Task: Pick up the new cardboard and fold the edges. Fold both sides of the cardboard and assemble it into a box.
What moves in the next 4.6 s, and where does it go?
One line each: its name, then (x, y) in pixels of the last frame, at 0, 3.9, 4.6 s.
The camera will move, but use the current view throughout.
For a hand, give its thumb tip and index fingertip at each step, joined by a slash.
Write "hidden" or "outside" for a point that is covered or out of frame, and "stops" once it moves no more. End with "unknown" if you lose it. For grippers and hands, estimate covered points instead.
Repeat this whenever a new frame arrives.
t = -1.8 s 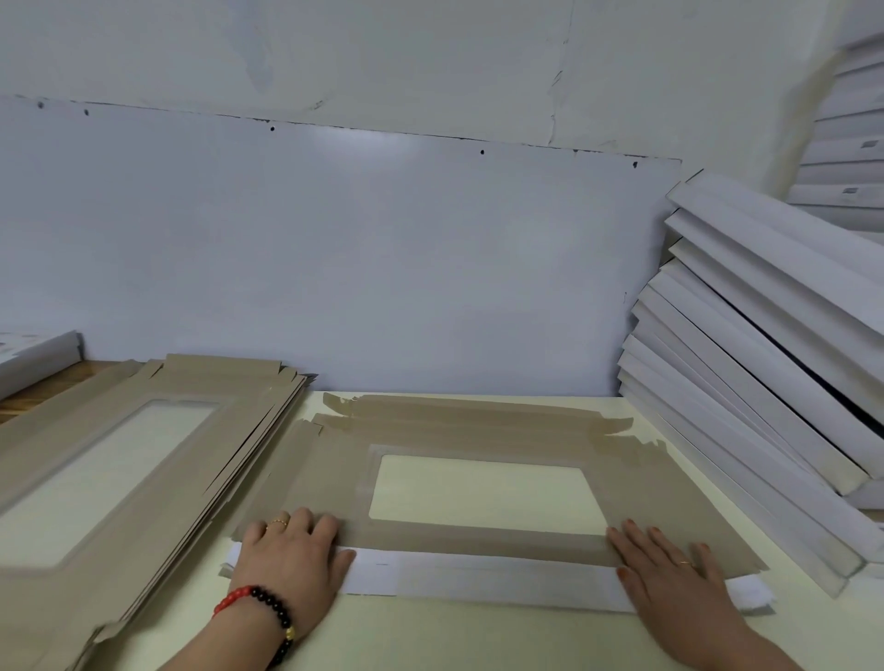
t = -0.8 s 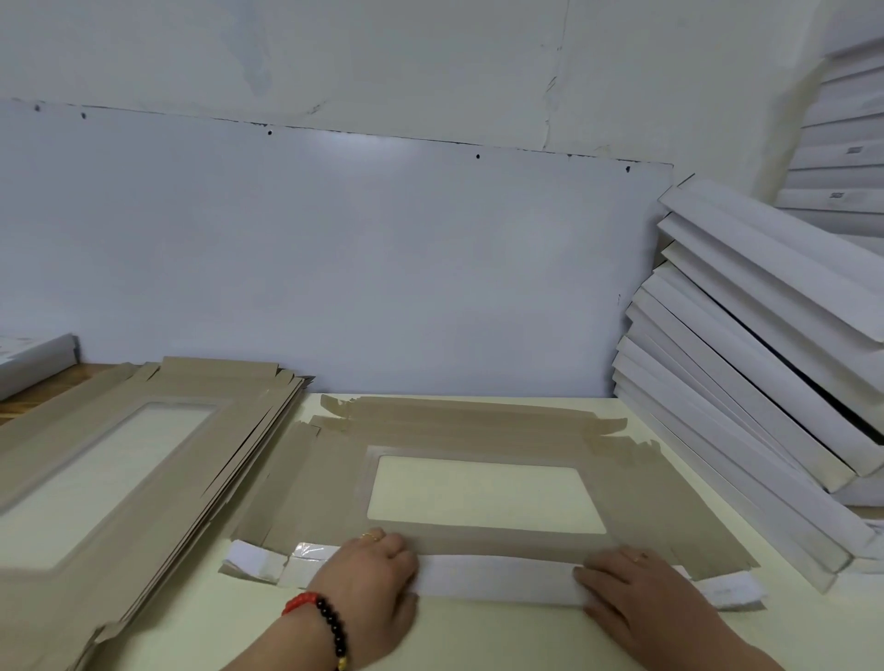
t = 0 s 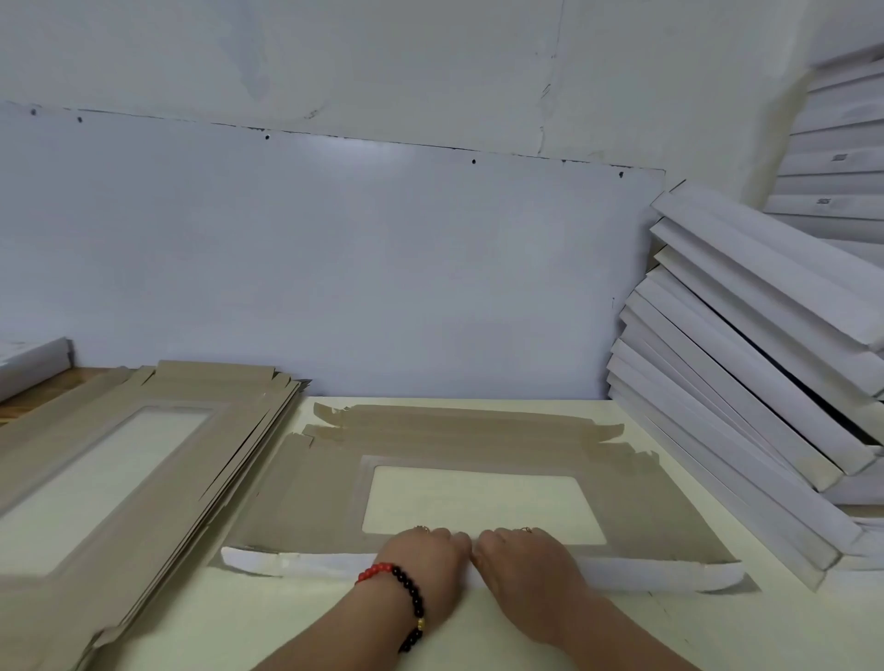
cardboard box blank with window: (481, 504) (468, 489) (462, 487)
left hand: (441, 558)/(451, 546) (374, 556)/(389, 538) (406, 648)/(418, 597)
right hand: (481, 595)/(500, 587) (423, 590)/(398, 541) (542, 632)/(505, 581)

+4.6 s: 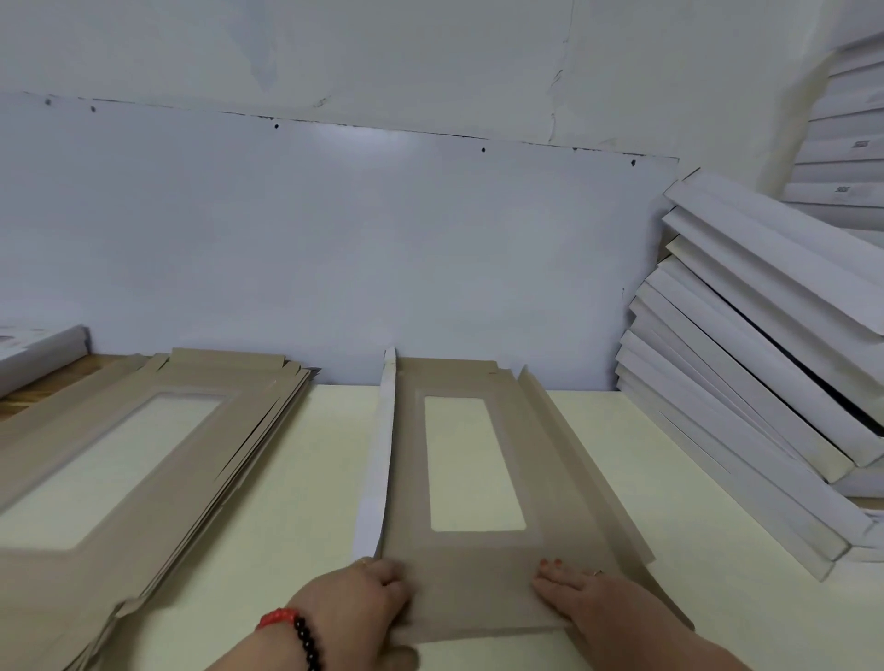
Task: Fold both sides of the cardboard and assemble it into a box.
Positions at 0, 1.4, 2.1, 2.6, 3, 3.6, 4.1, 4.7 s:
left hand: (414, 627)/(426, 579) (433, 550)/(433, 499) (430, 587)/(389, 487) (430, 573)/(424, 467) (421, 585)/(422, 578) (451, 572)/(452, 531) (408, 563)/(421, 521) (440, 641)/(420, 634)
right hand: (547, 615)/(511, 565) (482, 554)/(477, 507) (549, 533)/(565, 498) (559, 591)/(546, 513) (557, 606)/(539, 537) (470, 558)/(462, 504) (575, 562)/(564, 526) (556, 650)/(553, 609)

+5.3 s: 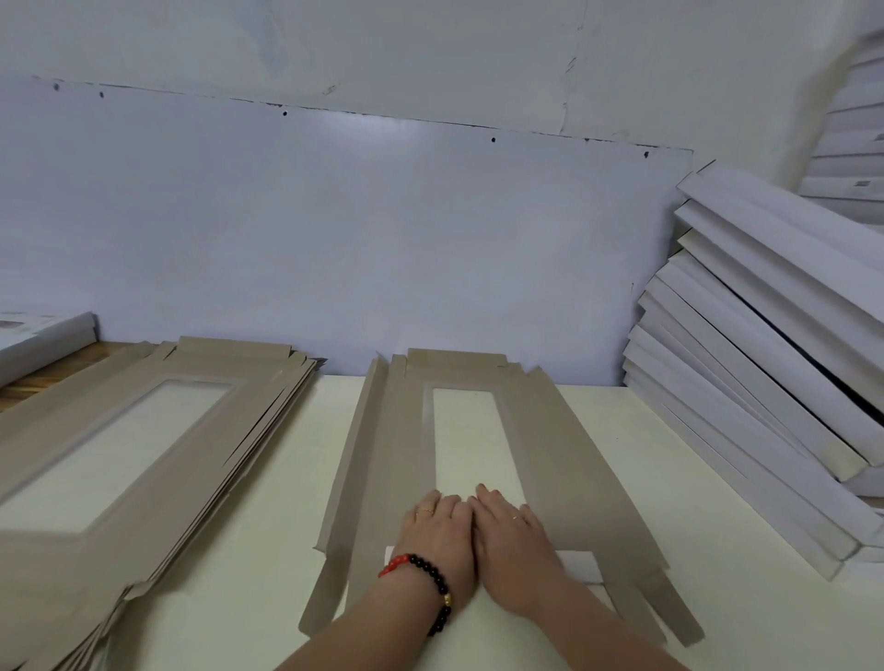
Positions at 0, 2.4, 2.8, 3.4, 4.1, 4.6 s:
cardboard box blank with window: (477, 463) hidden (516, 488) (501, 470) (499, 462) (488, 465)

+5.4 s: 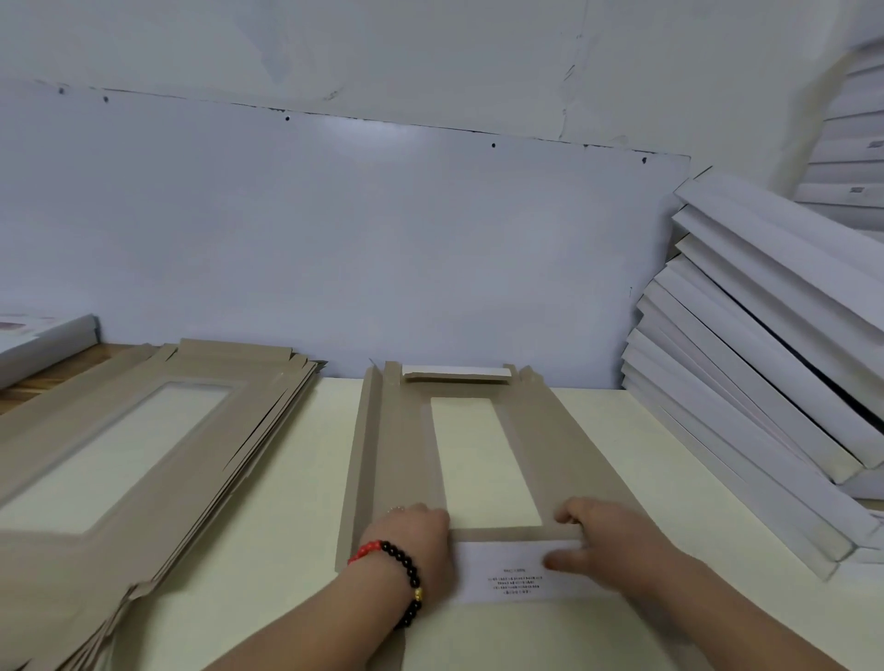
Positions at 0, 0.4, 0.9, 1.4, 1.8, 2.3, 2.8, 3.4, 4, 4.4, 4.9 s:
left hand: (440, 541)/(437, 535) (462, 547)/(462, 507) (424, 548)/(434, 501) (479, 574)/(445, 499) (457, 562)/(458, 492) (426, 582)/(420, 578) (481, 558)/(462, 540) (409, 560)/(416, 533) (458, 571)/(451, 571) (461, 558)/(469, 513) (438, 530)/(424, 484)
right hand: (541, 554)/(553, 512) (474, 540)/(465, 487) (558, 524)/(555, 485) (570, 520)/(580, 494) (556, 549)/(575, 485) (579, 602)/(587, 605) (492, 598)/(504, 578) (594, 557)/(562, 504) (531, 574)/(543, 598) (481, 544)/(473, 512) (547, 536)/(545, 495)

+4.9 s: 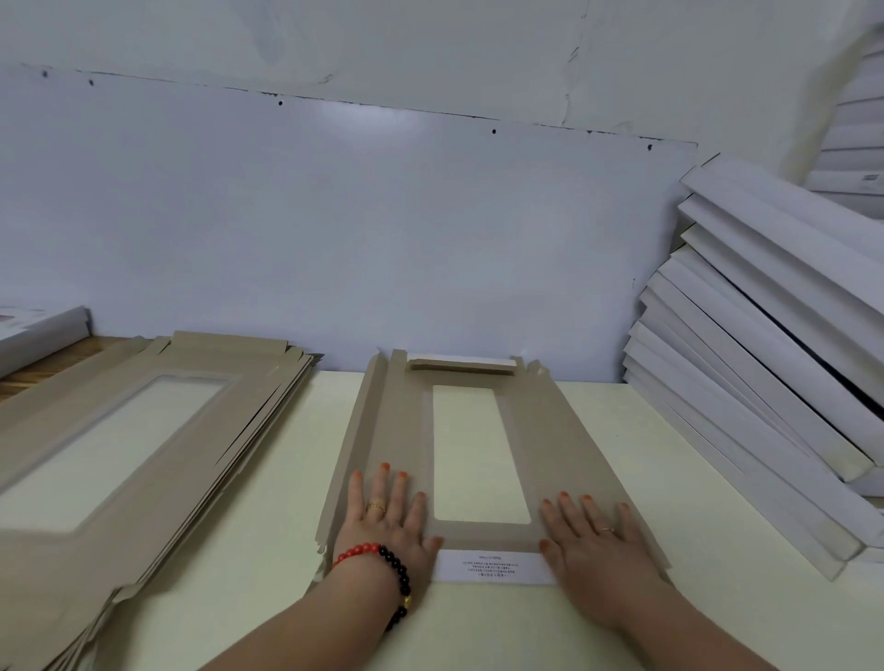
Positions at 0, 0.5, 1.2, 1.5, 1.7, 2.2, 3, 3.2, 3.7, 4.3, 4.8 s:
left hand: (435, 528)/(421, 480) (415, 522)/(400, 488) (424, 589)/(451, 549) outside (442, 658)/(442, 621) (352, 504)/(334, 487) (388, 500)/(383, 493) (385, 499)/(380, 495) (392, 499)/(402, 497) (384, 505)/(403, 509) (372, 591)/(415, 579)
right hand: (547, 534)/(545, 492) (589, 535)/(571, 493) (581, 630)/(553, 572) (582, 631)/(556, 617) (595, 591)/(592, 627) (632, 533)/(640, 543) (551, 508)/(583, 514) (557, 506)/(585, 506) (577, 515)/(576, 496) (576, 513)/(569, 527) (617, 592)/(569, 567)

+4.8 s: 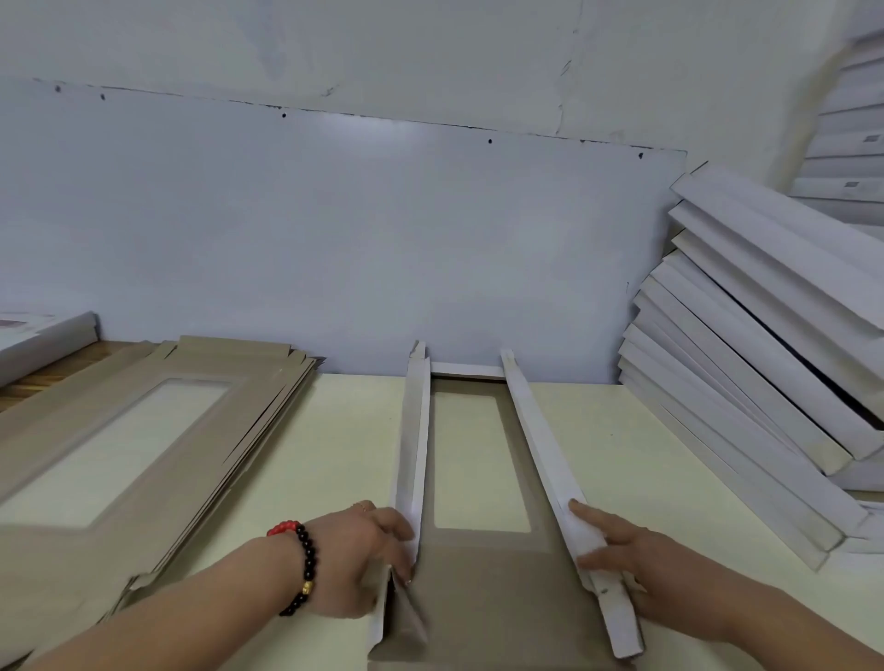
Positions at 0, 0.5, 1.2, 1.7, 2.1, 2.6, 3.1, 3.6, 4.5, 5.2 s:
left hand: (374, 581)/(415, 569) (344, 595)/(375, 578) (405, 545)/(387, 557) (387, 542)/(420, 531) (389, 557)/(404, 564) (393, 540)/(397, 551) (352, 574)/(410, 550) (394, 544)/(407, 553) (419, 544)/(413, 526) (452, 551)/(464, 541)
right hand: (609, 581)/(562, 558) (576, 581)/(603, 586) (562, 554)/(583, 570) (583, 561)/(547, 548) (599, 603)/(571, 572) (594, 581)/(578, 562) (623, 608)/(571, 566) (593, 584)/(570, 562) (571, 555)/(565, 549) (521, 615)/(527, 595)

